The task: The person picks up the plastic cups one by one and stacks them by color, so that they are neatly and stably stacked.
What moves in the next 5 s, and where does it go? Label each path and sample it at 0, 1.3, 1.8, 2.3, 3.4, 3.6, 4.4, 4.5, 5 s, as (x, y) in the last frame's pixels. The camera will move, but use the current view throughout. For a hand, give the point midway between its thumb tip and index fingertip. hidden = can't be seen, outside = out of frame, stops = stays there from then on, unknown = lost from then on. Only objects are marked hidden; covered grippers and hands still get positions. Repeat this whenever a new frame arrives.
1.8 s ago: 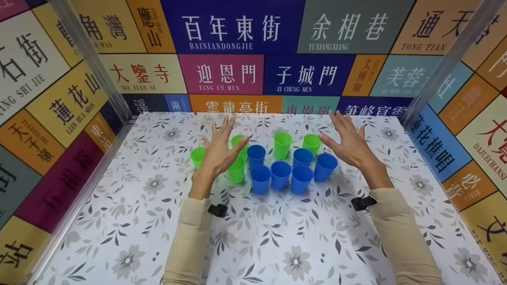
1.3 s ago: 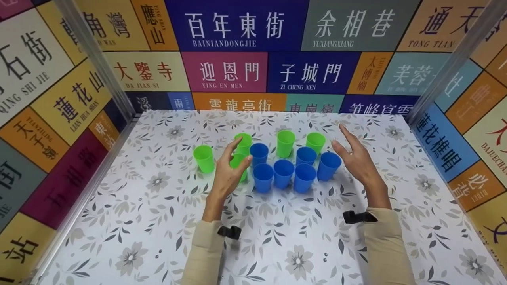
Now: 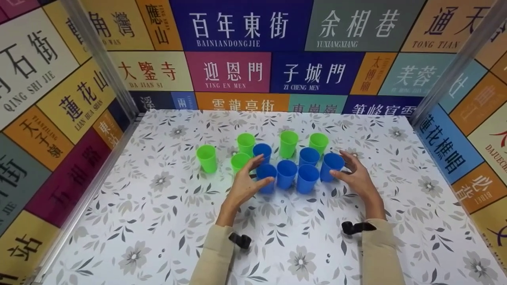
blue plastic cup: (266, 178) (267, 177) (274, 162) (285, 145) (321, 142) (327, 143) (336, 149) (337, 150) (332, 162)
left hand: (273, 163) (274, 165) (282, 151) (294, 136) (330, 131) (335, 132) (345, 138) (345, 139) (340, 139)

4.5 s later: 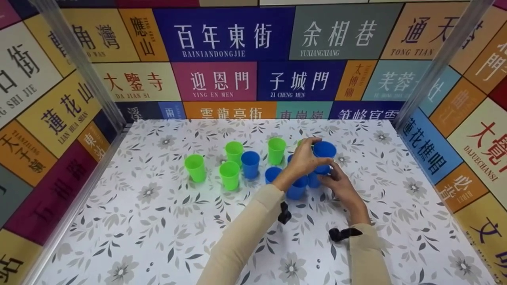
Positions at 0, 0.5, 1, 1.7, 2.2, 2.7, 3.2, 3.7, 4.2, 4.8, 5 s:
blue plastic cup: (323, 155) (319, 168) stops
left hand: (330, 144) (325, 145) (307, 137) (269, 129) (263, 143) (269, 158) (275, 167) (277, 170) (279, 174) (280, 168) (282, 164)

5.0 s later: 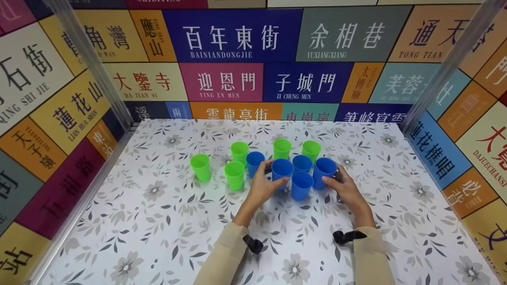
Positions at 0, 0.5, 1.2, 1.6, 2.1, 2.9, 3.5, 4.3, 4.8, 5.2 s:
blue plastic cup: (281, 173) (292, 161) (319, 150) (327, 150) (326, 166) stops
left hand: (287, 165) (297, 153) (323, 141) (332, 142) (337, 146) (310, 144) (284, 150) (266, 160) (263, 159) (263, 154)

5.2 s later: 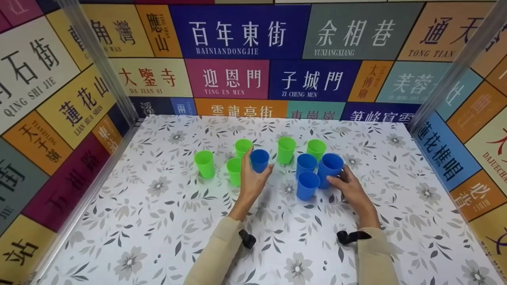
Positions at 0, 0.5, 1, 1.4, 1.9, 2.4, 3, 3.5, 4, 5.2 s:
blue plastic cup: (260, 161) (261, 160) (262, 160) (262, 159) (261, 160) (267, 156) (284, 146) (309, 141) (327, 138) (333, 162)
left hand: (267, 152) (268, 149) (267, 151) (266, 151) (266, 154) (273, 149) (290, 138) (315, 133) (334, 130) (336, 139)

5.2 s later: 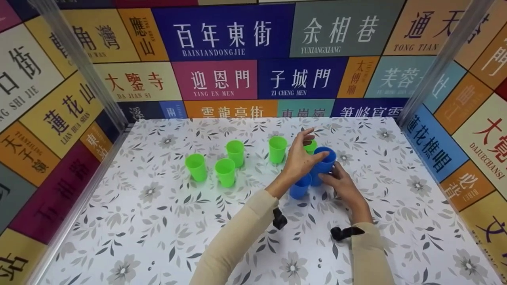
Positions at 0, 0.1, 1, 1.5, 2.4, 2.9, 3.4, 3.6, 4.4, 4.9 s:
blue plastic cup: (299, 187) (299, 187) (299, 187) (299, 187) (299, 184) (300, 183) (301, 182) (304, 179) (311, 161) (316, 150)
left hand: (325, 136) (322, 137) (303, 158) (300, 168) (304, 175) (305, 175) (306, 173) (308, 171) (315, 152) (321, 141)

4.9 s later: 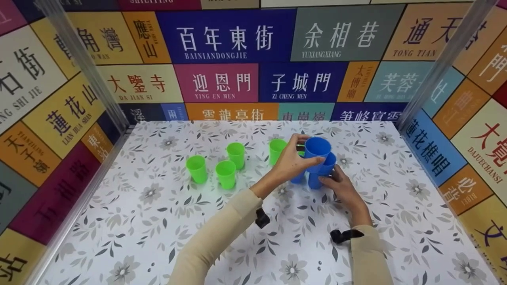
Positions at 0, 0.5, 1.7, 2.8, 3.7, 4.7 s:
blue plastic cup: (316, 153) (325, 146) (325, 158) (325, 158) (325, 158) (330, 157)
blue plastic cup: (298, 177) (298, 177) (298, 177) (298, 177) (294, 167) (295, 162)
left hand: (322, 143) (329, 137) (332, 137) (304, 148) (303, 157) (307, 152)

